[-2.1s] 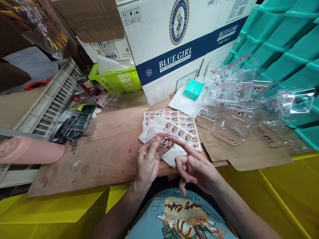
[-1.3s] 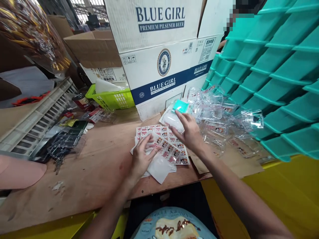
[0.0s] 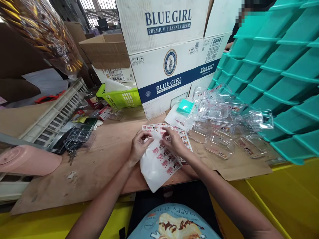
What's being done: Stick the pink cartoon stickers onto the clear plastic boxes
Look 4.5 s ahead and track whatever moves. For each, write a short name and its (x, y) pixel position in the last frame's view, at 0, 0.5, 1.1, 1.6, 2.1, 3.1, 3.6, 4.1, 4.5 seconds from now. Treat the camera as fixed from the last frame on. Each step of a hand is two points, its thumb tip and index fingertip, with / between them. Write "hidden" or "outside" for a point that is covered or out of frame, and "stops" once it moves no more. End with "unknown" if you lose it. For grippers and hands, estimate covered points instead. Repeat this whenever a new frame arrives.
mostly used white sticker sheet: (159, 159) (155, 146) (156, 146) (117, 155) stops
clear plastic box: (80, 136) (80, 136) (80, 136) (80, 136) (69, 135) (154, 148) (158, 145) stops
left hand: (153, 137)/(150, 134) (156, 144)/(155, 140) (156, 138)/(151, 131) (149, 132)/(167, 134) (93, 140)/(73, 129) (151, 138)/(159, 142) (163, 148)/(160, 143) stops
right hand: (162, 140)/(161, 132) (162, 141)/(160, 141) (184, 125)/(183, 130) (173, 131)/(173, 129) (169, 143)/(172, 125) (165, 164)/(165, 121) (193, 171)/(170, 149) (189, 167)/(168, 151) (188, 164)/(168, 150)

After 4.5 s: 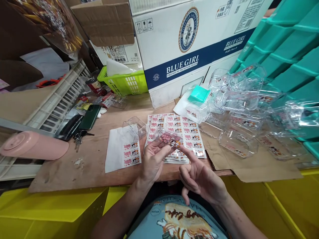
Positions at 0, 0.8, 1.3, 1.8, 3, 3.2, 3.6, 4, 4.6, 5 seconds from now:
mostly used white sticker sheet: (123, 147) (123, 147) (123, 147) (123, 150) (130, 161) (168, 170) (174, 158) (174, 158) (177, 155) (168, 147)
clear plastic box: (168, 139) (174, 143) outside hidden hidden hidden hidden hidden hidden hidden
left hand: (172, 146)/(171, 139) (169, 140)/(170, 138) (148, 139)/(145, 129) (131, 137)/(120, 127) (146, 172)/(149, 168) (158, 158)/(154, 143) (167, 142)/(166, 140) (167, 141)/(169, 145) (173, 143)/(181, 132) (163, 144)/(160, 124)
right hand: (204, 167)/(179, 146) (184, 153)/(191, 130) outside (164, 146)/(158, 136) (153, 165)/(155, 141) (174, 149)/(168, 136) (179, 139)/(175, 134) (170, 140)/(167, 143) (183, 137)/(176, 132) (191, 134)/(189, 134)

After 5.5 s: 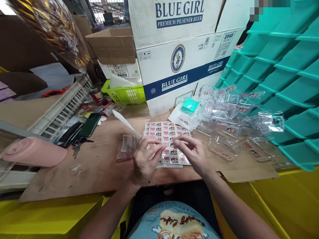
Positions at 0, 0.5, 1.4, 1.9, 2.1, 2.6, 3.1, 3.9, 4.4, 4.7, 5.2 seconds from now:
mostly used white sticker sheet: (126, 123) (127, 129) (130, 129) (93, 122) stops
clear plastic box: (128, 147) (128, 147) (128, 147) (126, 144) (132, 146) (170, 147) (161, 145) (167, 148) stops
clear plastic box: (128, 147) (128, 147) (128, 147) (126, 144) (132, 146) (137, 140) (141, 136) stops
left hand: (162, 150)/(166, 145) (172, 147)/(171, 144) (170, 151)/(175, 153) (129, 149)/(127, 150) (131, 155)/(131, 156) (140, 147)/(135, 141) (162, 146)/(164, 140) (170, 153)/(170, 142) (170, 153)/(171, 144) (166, 149)/(169, 146) (162, 146)/(166, 144)
right hand: (175, 141)/(176, 144) (173, 150)/(176, 152) (185, 152)/(179, 149) (159, 158)/(161, 136) (145, 167)/(150, 132) (171, 155)/(181, 119) (191, 149)/(182, 137) (180, 164)/(174, 155) (178, 162)/(174, 156) (176, 162)/(173, 156) (178, 153)/(174, 154)

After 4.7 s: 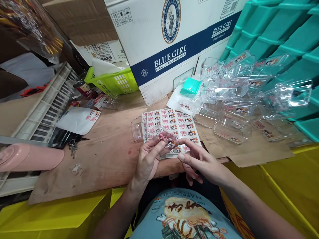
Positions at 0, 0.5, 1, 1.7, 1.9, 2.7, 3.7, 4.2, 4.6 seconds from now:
left hand: (165, 143)/(169, 138) (161, 138)/(165, 136) (163, 134)/(165, 131) (164, 136)/(166, 136) (161, 135)/(164, 132) (161, 131)/(168, 131) (160, 133)/(166, 131) stops
right hand: (179, 156)/(175, 148) (180, 146)/(176, 146) (176, 138)/(178, 143) (176, 138)/(177, 143) (176, 140)/(178, 144) (176, 155)/(174, 163) (179, 135)/(184, 142) stops

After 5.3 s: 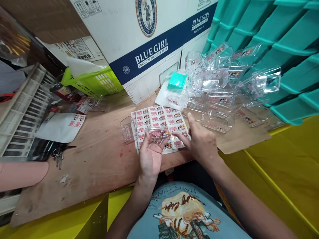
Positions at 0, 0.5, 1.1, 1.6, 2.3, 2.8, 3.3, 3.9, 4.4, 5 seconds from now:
mostly used white sticker sheet: (61, 127) (61, 127) (61, 127) (61, 127) (61, 127) (61, 127) (61, 127) (58, 119) (152, 159) (162, 155)
clear plastic box: (159, 137) (157, 132) (250, 42) (245, 53) stops
clear plastic box: (127, 130) (127, 130) (124, 133) (119, 125) stops
full pink cartoon sticker sheet: (169, 123) (169, 123) (169, 123) (164, 124) (151, 125) (157, 125) (152, 127) (151, 117) stops
left hand: (148, 132)/(153, 130) (151, 129)/(157, 127) (132, 140)/(123, 126) (134, 144)/(135, 136) (141, 134)/(135, 122) (162, 118)/(162, 109) (124, 138)/(123, 127) (78, 119)/(83, 117) (154, 136)/(149, 127) (157, 135)/(155, 133)
right hand: (168, 135)/(177, 119) (163, 143)/(167, 118) (238, 36)/(260, 14) (167, 148)/(161, 136) (172, 104)/(165, 93) (184, 100)/(184, 83) (161, 140)/(156, 133) (162, 135)/(158, 131) (159, 135)/(158, 128) (164, 135)/(159, 131)

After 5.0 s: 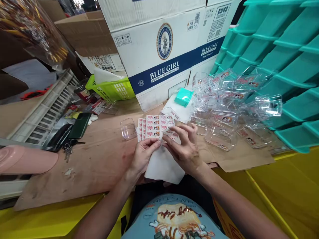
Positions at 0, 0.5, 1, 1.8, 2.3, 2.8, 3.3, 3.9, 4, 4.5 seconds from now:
mostly used white sticker sheet: (164, 161) (166, 163) (138, 156) stops
clear plastic box: (128, 129) (128, 129) (128, 129) (127, 130) (138, 135) (155, 142) (154, 142) (154, 144) stops
left hand: (161, 143)/(160, 141) (162, 145)/(163, 144) (170, 141)/(173, 126) (130, 132)/(133, 129) (138, 136)/(142, 134) (162, 149)/(163, 143) (161, 150)/(163, 142) (154, 148)/(160, 142) (149, 142)/(159, 142) (147, 139)/(157, 140)
right hand: (168, 144)/(163, 139) (164, 142)/(162, 144) (179, 128)/(177, 131) (176, 139)/(173, 120) (179, 154)/(168, 136) (180, 162)/(167, 145) (176, 160)/(165, 144) (173, 159)/(165, 145) (172, 159)/(164, 145) (167, 159)/(163, 142)

